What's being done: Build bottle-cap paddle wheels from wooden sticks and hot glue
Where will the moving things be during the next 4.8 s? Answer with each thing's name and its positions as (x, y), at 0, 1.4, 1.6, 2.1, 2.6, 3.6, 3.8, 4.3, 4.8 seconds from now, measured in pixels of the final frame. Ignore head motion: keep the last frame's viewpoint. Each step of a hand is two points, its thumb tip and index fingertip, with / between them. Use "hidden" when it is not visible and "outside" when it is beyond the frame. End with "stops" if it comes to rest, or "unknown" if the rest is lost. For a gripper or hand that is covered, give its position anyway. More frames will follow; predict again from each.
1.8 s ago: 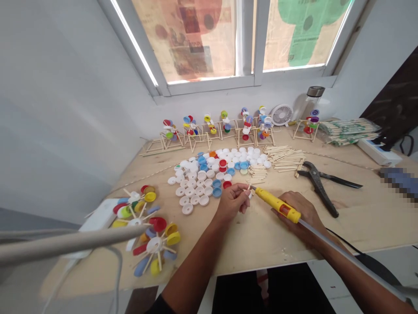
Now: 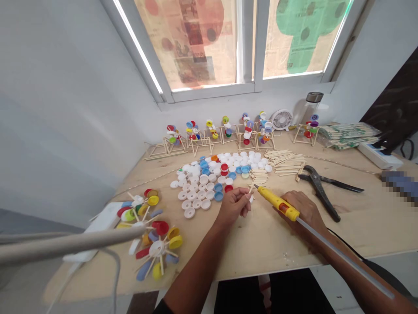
yellow hot glue gun: (280, 204) (331, 190) stops
left hand: (253, 194)/(252, 196) (252, 194)/(251, 194) (252, 194)/(253, 192) (253, 195)/(251, 196) (251, 193)/(249, 196) (248, 202)/(248, 194) stops
right hand: (282, 206)/(280, 207) (337, 198)/(330, 187) (341, 201)/(333, 187) (291, 195)/(284, 192) (248, 190)/(248, 193) (256, 192)/(256, 194) (256, 194)/(255, 196) stops

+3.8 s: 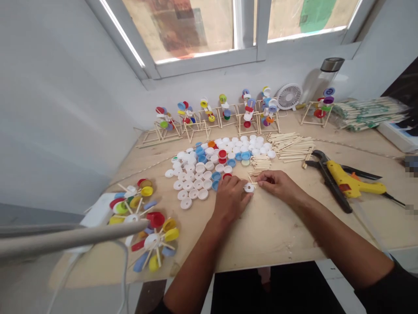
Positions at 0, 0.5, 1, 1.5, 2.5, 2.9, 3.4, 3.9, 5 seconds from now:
left hand: (249, 194)/(249, 185) (250, 193)/(249, 185) (250, 193)/(249, 186) (250, 193)/(249, 186) (250, 193)/(249, 186) (250, 193)/(249, 186) (250, 193)/(249, 186) (250, 194)/(248, 186) (257, 207)/(252, 186)

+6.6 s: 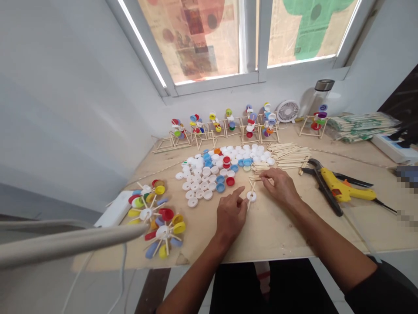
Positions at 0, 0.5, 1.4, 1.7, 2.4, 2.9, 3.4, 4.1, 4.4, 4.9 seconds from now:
short wooden stick: (254, 187) (254, 187) (246, 185) stops
short wooden stick: hidden hidden (252, 183) (253, 183) (256, 191) (255, 193) (255, 193) (255, 194) (255, 193) (248, 192)
right hand: (264, 178)/(259, 178) (263, 189)/(261, 192) (256, 189)/(258, 191) (259, 187)/(260, 189) (266, 189)/(264, 190) (262, 193)/(261, 194) (262, 194)/(260, 195) (262, 193)/(260, 195) (262, 193)/(260, 195) (255, 193)/(253, 195)

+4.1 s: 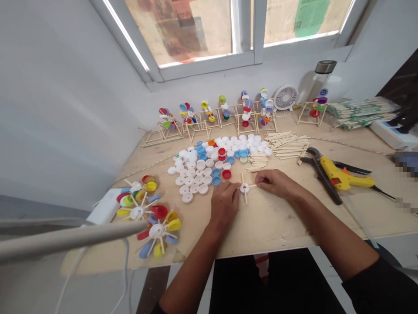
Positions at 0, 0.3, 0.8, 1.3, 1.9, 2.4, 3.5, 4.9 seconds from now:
yellow hot glue gun: (335, 174) (335, 174) (335, 174) (335, 174) (333, 174) (335, 174) (273, 199) (267, 198)
short wooden stick: (253, 186) (253, 185) (246, 185) (239, 182) stops
right hand: (260, 185)/(258, 187) (260, 185)/(258, 187) (253, 185)/(251, 187) (275, 175)/(272, 176) (349, 184)/(336, 170) (347, 183)/(338, 170) (269, 206)/(271, 208) (266, 203)/(270, 206)

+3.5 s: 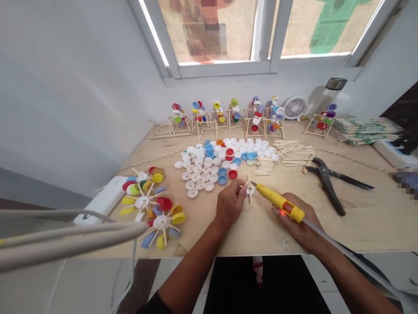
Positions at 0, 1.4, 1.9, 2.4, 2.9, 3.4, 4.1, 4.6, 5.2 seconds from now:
yellow hot glue gun: (281, 202) (275, 201) (276, 200) (276, 199) (280, 203) (367, 186) (345, 183) (339, 185) (340, 185)
right hand: (277, 209)/(278, 211) (273, 206)/(276, 209) (273, 205)/(276, 208) (274, 204)/(278, 206) (275, 208)/(276, 206) (340, 187)/(343, 177) (348, 192)/(345, 181) (350, 195)/(345, 182) (271, 195)/(264, 193)

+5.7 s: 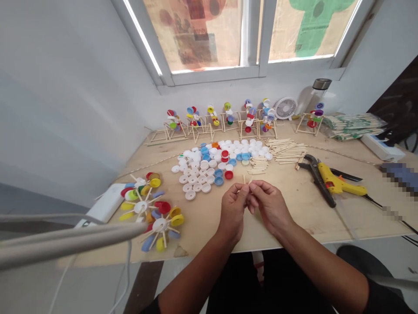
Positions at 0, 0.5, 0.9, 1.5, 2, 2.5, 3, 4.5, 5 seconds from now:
left hand: (249, 185)/(251, 193) (239, 188)/(242, 190) (240, 190)/(244, 191) (240, 189)/(244, 191) (239, 190)/(245, 191) (239, 190)/(245, 191) (240, 190)/(245, 191) (238, 189)/(244, 188) (237, 189)/(243, 185)
right hand: (250, 184)/(247, 188) (255, 180)/(258, 185) (255, 185)/(255, 189) (254, 186)/(253, 190) (255, 186)/(253, 190) (255, 187)/(254, 190) (256, 188)/(254, 190) (265, 176)/(260, 174) (276, 199)/(283, 214)

